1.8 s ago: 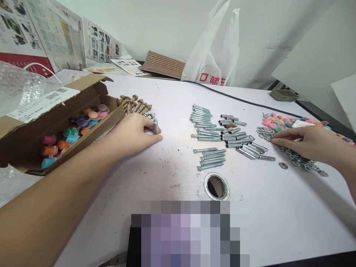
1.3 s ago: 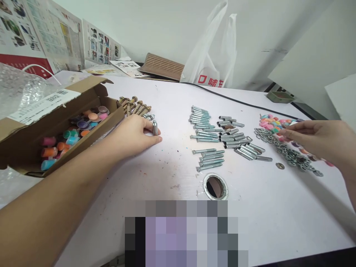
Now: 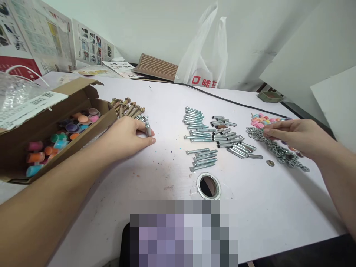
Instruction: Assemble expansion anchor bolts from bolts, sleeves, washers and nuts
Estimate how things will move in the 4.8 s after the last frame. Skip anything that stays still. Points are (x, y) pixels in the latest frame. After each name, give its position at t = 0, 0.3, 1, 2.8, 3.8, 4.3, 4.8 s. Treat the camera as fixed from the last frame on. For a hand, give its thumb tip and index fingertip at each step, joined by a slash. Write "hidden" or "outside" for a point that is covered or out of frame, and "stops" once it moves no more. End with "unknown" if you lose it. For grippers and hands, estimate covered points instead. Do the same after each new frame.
flat steel washer: hidden hidden hidden (245, 121) (147, 121) (147, 123) (148, 126)

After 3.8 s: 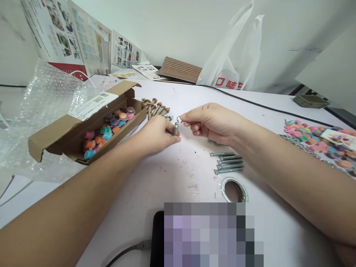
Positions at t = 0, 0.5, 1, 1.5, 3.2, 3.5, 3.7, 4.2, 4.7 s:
flat steel washer: (179, 119) (178, 120) (178, 124) (178, 124) (177, 125) (176, 125) (178, 127) stops
steel hex nut: hidden hidden hidden hidden hidden hidden hidden (313, 172) (256, 138)
left hand: (181, 139)/(177, 139) (180, 139)/(174, 142) (184, 135)/(181, 137) stops

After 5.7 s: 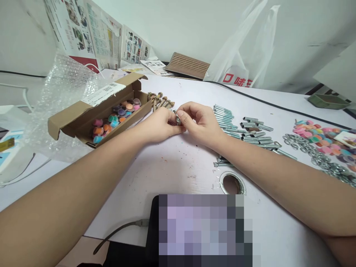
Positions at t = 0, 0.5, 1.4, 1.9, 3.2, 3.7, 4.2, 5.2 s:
steel bolt with sleeve: (177, 121) hidden hidden hidden hidden (177, 116) (178, 113) (176, 113)
steel hex nut: (179, 119) (180, 118) (182, 116) (182, 115) (181, 115) (183, 113) stops
left hand: (188, 131)/(177, 133) (186, 130)/(179, 131) (183, 130)/(172, 133) (182, 129)/(172, 132) (182, 128)/(173, 132) (179, 122)/(179, 122) (178, 119)/(180, 118) (176, 116)/(181, 114)
right hand: (177, 115)/(177, 116) (176, 115)/(181, 115) (173, 120)/(183, 117) (174, 121)/(181, 114) (178, 119)/(181, 116) (181, 114)/(185, 117) (183, 113)/(184, 112) (183, 111)/(187, 120)

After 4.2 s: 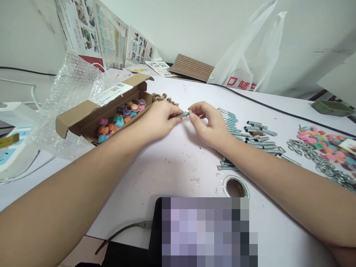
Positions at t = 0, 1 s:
right hand: (189, 115)/(189, 114) (188, 113)/(191, 121)

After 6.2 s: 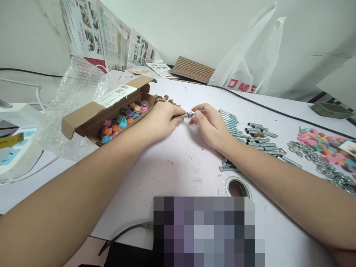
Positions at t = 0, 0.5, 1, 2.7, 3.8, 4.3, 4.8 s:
steel bolt with sleeve: (184, 116) (183, 116) (185, 118) (179, 119) hidden (175, 121) (175, 121)
steel hex nut: (191, 114) (190, 116) (191, 118) hidden hidden (183, 116) (183, 116)
bare steel bolt: hidden hidden hidden (233, 168) (238, 160) (221, 153) (205, 137)
right hand: (195, 112)/(191, 115) (192, 113)/(192, 120) (193, 113)/(193, 127) unknown

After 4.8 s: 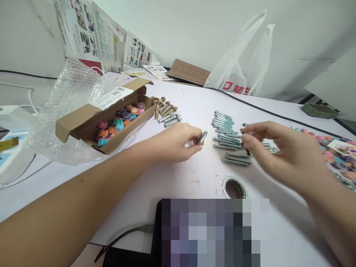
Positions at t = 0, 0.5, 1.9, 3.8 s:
bare steel bolt: (202, 138) (192, 134) stops
steel sleeve: hidden (269, 144) (316, 128) hidden
left hand: (200, 148)/(198, 150) (189, 144)/(188, 145) (191, 142)/(187, 144) (192, 143)/(187, 144)
right hand: (244, 140)/(243, 133) (264, 142)/(269, 143) (315, 110)/(310, 128) unknown

